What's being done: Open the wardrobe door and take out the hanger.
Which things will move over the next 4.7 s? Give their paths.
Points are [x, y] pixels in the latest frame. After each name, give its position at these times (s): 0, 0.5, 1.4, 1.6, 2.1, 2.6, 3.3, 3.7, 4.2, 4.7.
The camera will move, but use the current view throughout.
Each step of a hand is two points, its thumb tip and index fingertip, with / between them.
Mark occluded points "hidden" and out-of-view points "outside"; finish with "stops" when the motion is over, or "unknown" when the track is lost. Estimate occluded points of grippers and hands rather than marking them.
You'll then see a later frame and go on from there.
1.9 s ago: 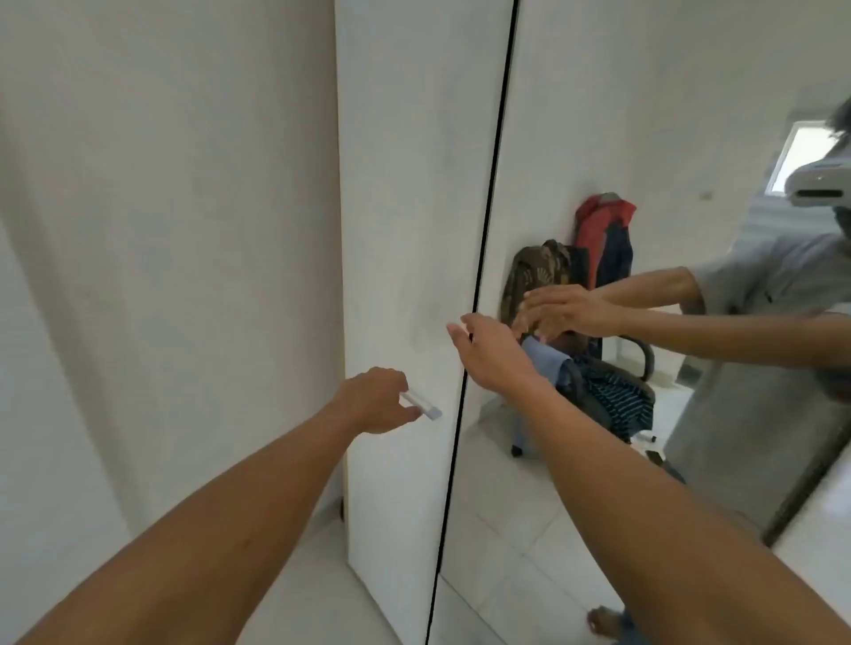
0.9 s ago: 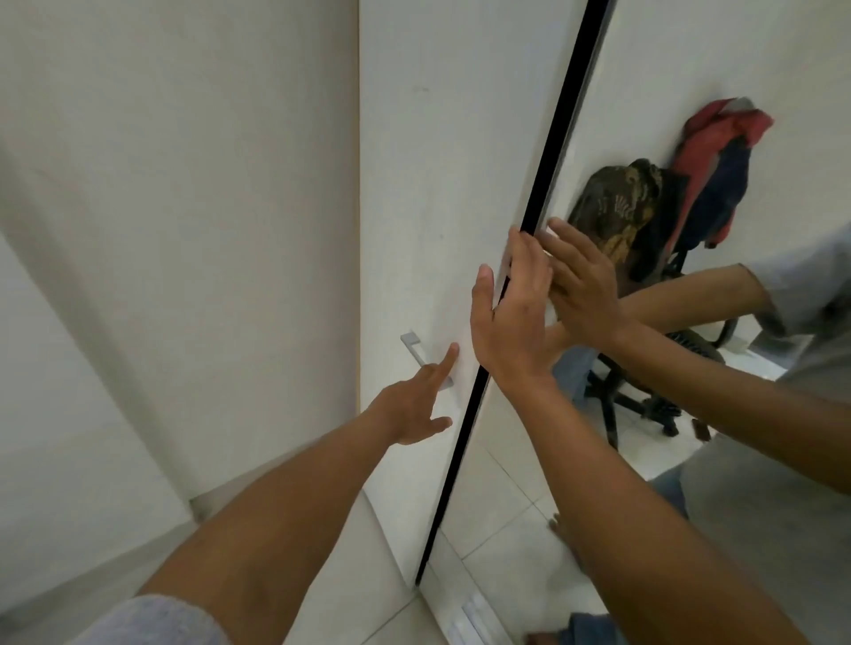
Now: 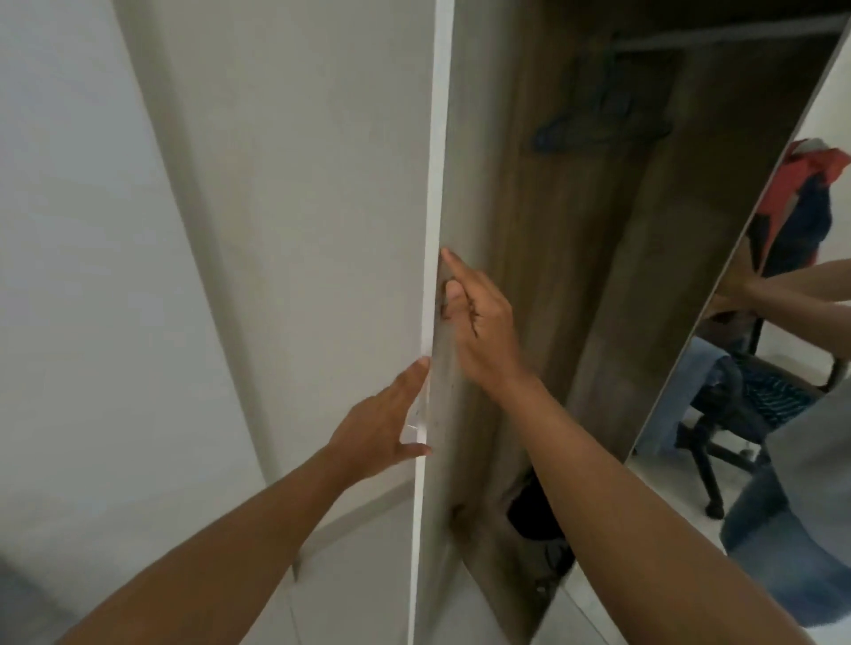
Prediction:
white wardrobe door: [449, 306] [405, 241] [406, 194] [406, 192] [467, 21] stops
blue plastic hanger: [598, 126] [598, 126] [598, 126] [598, 126] [598, 126] [598, 126] [598, 126] [621, 58] [630, 49] [647, 26]
left hand: [441, 449]/[422, 355] [373, 320]/[337, 220] [318, 269]/[302, 188] [325, 267]/[301, 192] [386, 223]/[389, 141] [535, 138]/[557, 50] [589, 139]/[603, 76] [579, 141]/[610, 76] [578, 127]/[611, 56] [581, 112]/[619, 43]
right hand: [450, 284]/[445, 251] [374, 259]/[376, 216] [382, 277]/[368, 220] [375, 274]/[367, 219] [429, 194]/[440, 163] [584, 83]/[606, 60] [629, 96]/[645, 87] [618, 94]/[634, 81] [623, 82]/[632, 72] [632, 64]/[638, 55]

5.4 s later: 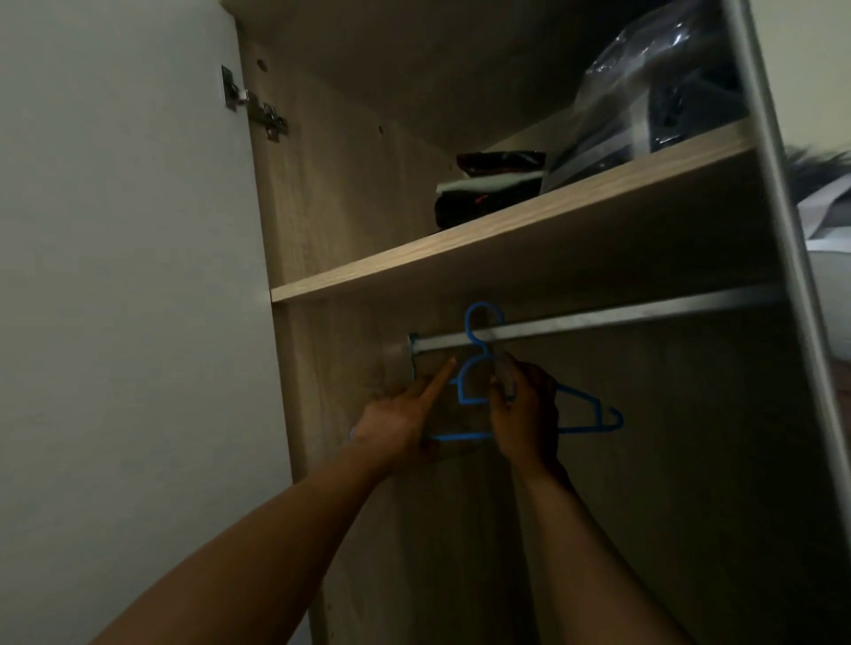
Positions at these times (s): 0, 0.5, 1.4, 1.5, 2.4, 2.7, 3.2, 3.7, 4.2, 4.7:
blue plastic hanger: [483, 396] [490, 406] [492, 412] [492, 412] [497, 426] [516, 423] [425, 453] [99, 602] hidden hidden
left hand: [438, 442]/[450, 357] [455, 451]/[450, 376] [420, 473]/[408, 377] [396, 482]/[399, 380] [367, 457]/[382, 385] [372, 494]/[387, 411] [345, 521]/[360, 404] outside unknown
right hand: [492, 384]/[502, 358] [506, 383]/[510, 359] [480, 450]/[516, 362] [480, 450]/[516, 363] [513, 460]/[516, 378] [517, 461]/[542, 377] [414, 508]/[455, 389] outside/[178, 449] unknown

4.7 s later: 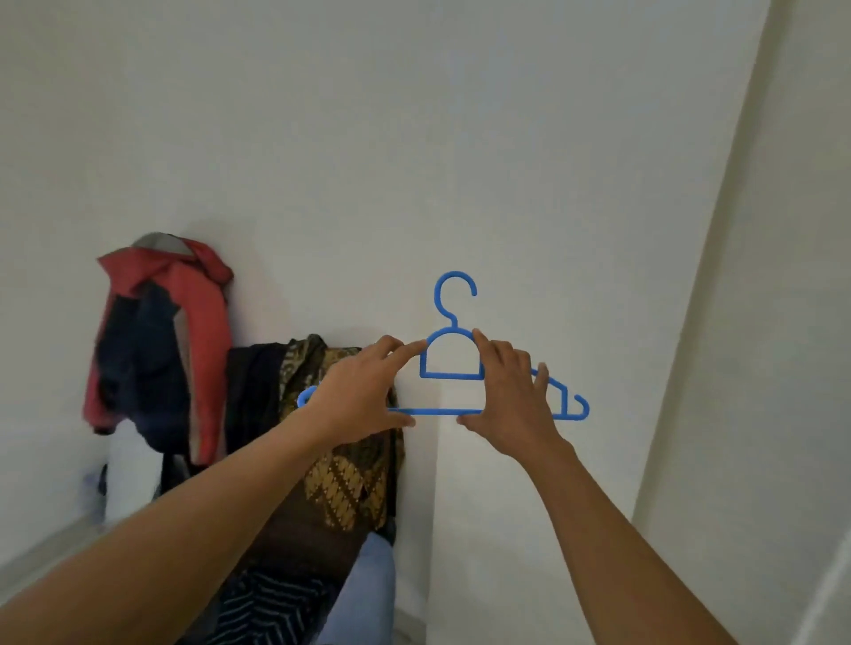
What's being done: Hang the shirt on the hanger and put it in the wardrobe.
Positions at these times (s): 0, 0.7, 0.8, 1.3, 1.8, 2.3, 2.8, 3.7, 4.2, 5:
blue plastic hanger: [452, 374] [349, 364] [353, 362] [362, 368] [359, 371] [363, 379] [364, 382] [366, 382] [364, 380] [365, 314]
brown batik shirt: [343, 452] [343, 452] [343, 452] [342, 433] [339, 430] [343, 440] [342, 434] [335, 449] [334, 441] [322, 393]
left hand: [417, 420]/[425, 341] [311, 352]/[308, 332] [311, 345]/[308, 331] [311, 343]/[306, 326] [308, 350]/[303, 359] [335, 335]/[330, 330] [302, 367]/[302, 369] [319, 333]/[303, 334] [302, 327]/[307, 325] [264, 279]/[281, 266]
right hand: [454, 413]/[476, 329] [355, 385]/[365, 333] [358, 381]/[367, 333] [367, 388]/[375, 344] [363, 390]/[371, 345] [369, 406]/[377, 355] [367, 408]/[376, 359] [371, 408]/[379, 359] [368, 405]/[377, 357] [360, 336]/[383, 292]

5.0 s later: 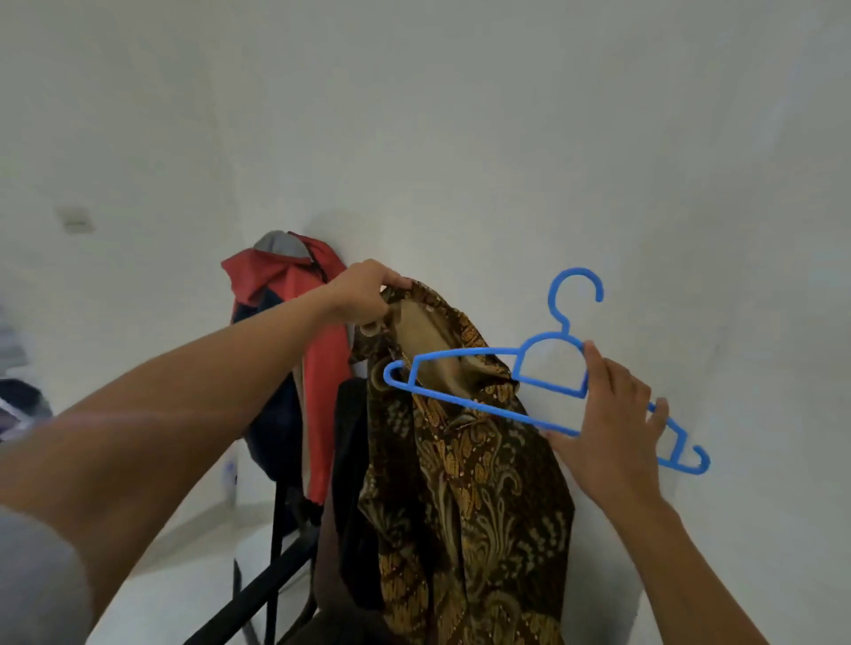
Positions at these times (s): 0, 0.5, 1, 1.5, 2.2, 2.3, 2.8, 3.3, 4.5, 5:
blue plastic hanger: [551, 386] [514, 290] [354, 152] [284, 62] outside outside outside outside [26, 11] [156, 119]
brown batik shirt: [459, 479] [356, 486] [206, 435] [135, 416] [65, 427] [31, 431] [29, 443] [45, 449] [95, 462] [151, 466]
left hand: [383, 309]/[408, 286] [313, 286]/[359, 211] [291, 117]/[353, 5] [225, 173]/outside [73, 112]/outside [47, 115]/outside outside outside [17, 171]/outside outside
right hand: [538, 425]/[590, 346] [511, 352]/[577, 227] [334, 211]/[421, 36] [250, 137]/outside [253, 255]/[290, 214] [226, 247]/[294, 202] [249, 184]/[254, 193] [365, 125]/[359, 55] outside outside

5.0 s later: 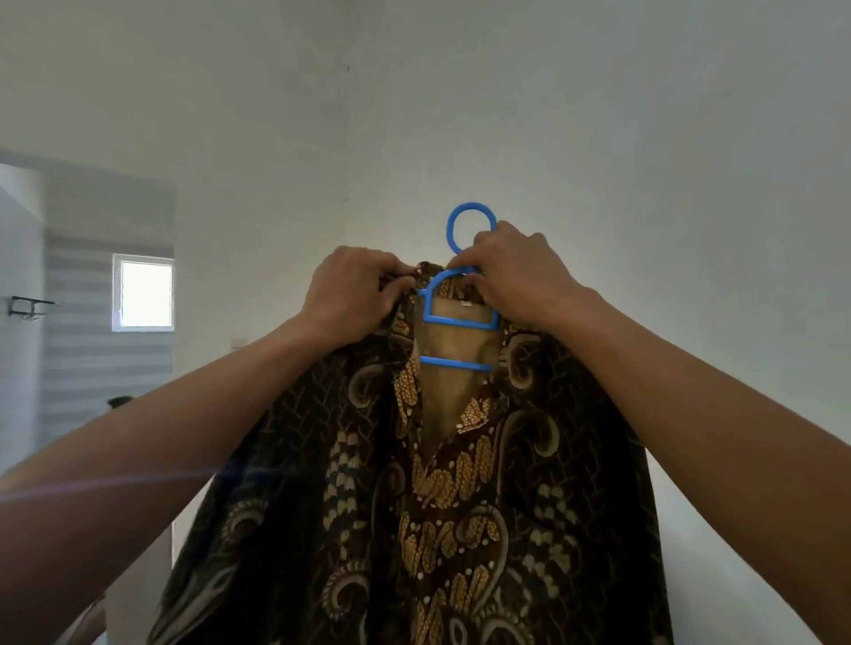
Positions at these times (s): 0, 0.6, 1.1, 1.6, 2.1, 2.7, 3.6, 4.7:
blue plastic hanger: [459, 321] [470, 303] [474, 332] [483, 328] [554, 321] outside hidden hidden
brown batik shirt: [439, 479] [462, 484] [443, 485] [458, 496] [531, 511] hidden hidden hidden
left hand: [408, 275]/[412, 265] [417, 328]/[452, 298] [444, 329]/[447, 312] [430, 324]/[434, 271] [502, 370]/[507, 266] outside unknown
right hand: [472, 267]/[448, 259] [472, 247]/[471, 245] [456, 274]/[461, 276] [462, 274]/[465, 267] [538, 274]/[530, 250] outside unknown

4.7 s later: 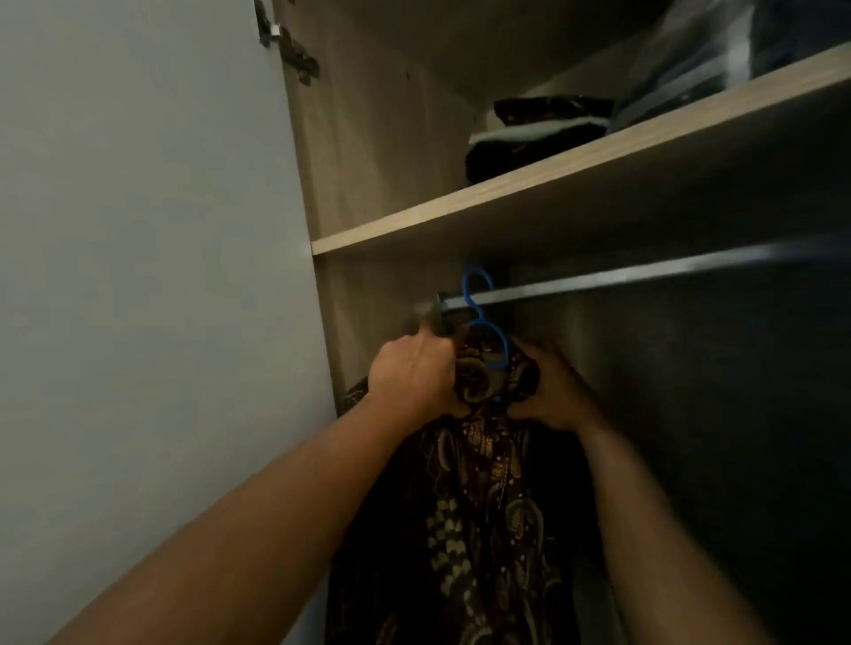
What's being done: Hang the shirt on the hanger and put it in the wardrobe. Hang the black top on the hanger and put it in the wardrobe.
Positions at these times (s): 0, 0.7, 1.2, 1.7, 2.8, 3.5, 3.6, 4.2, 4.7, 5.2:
blue plastic hanger: [487, 359] [506, 356] [495, 329] [507, 310] [518, 331] [518, 331] hidden hidden hidden hidden
brown batik shirt: [465, 505] [503, 479] [490, 479] [535, 501] [557, 438] [557, 438] [557, 438] hidden hidden hidden
teal wire hanger: hidden [451, 364] [451, 364] [459, 383] [439, 365] hidden hidden hidden hidden hidden
left hand: [465, 402]/[457, 337] [505, 396]/[489, 354] [436, 362]/[429, 349] [441, 427]/[451, 348] [408, 403]/[404, 329] outside unknown
right hand: [508, 418]/[505, 337] [522, 407]/[518, 335] [446, 327]/[433, 324] [471, 344]/[465, 326] [420, 409]/[429, 323] outside/[40, 374] unknown

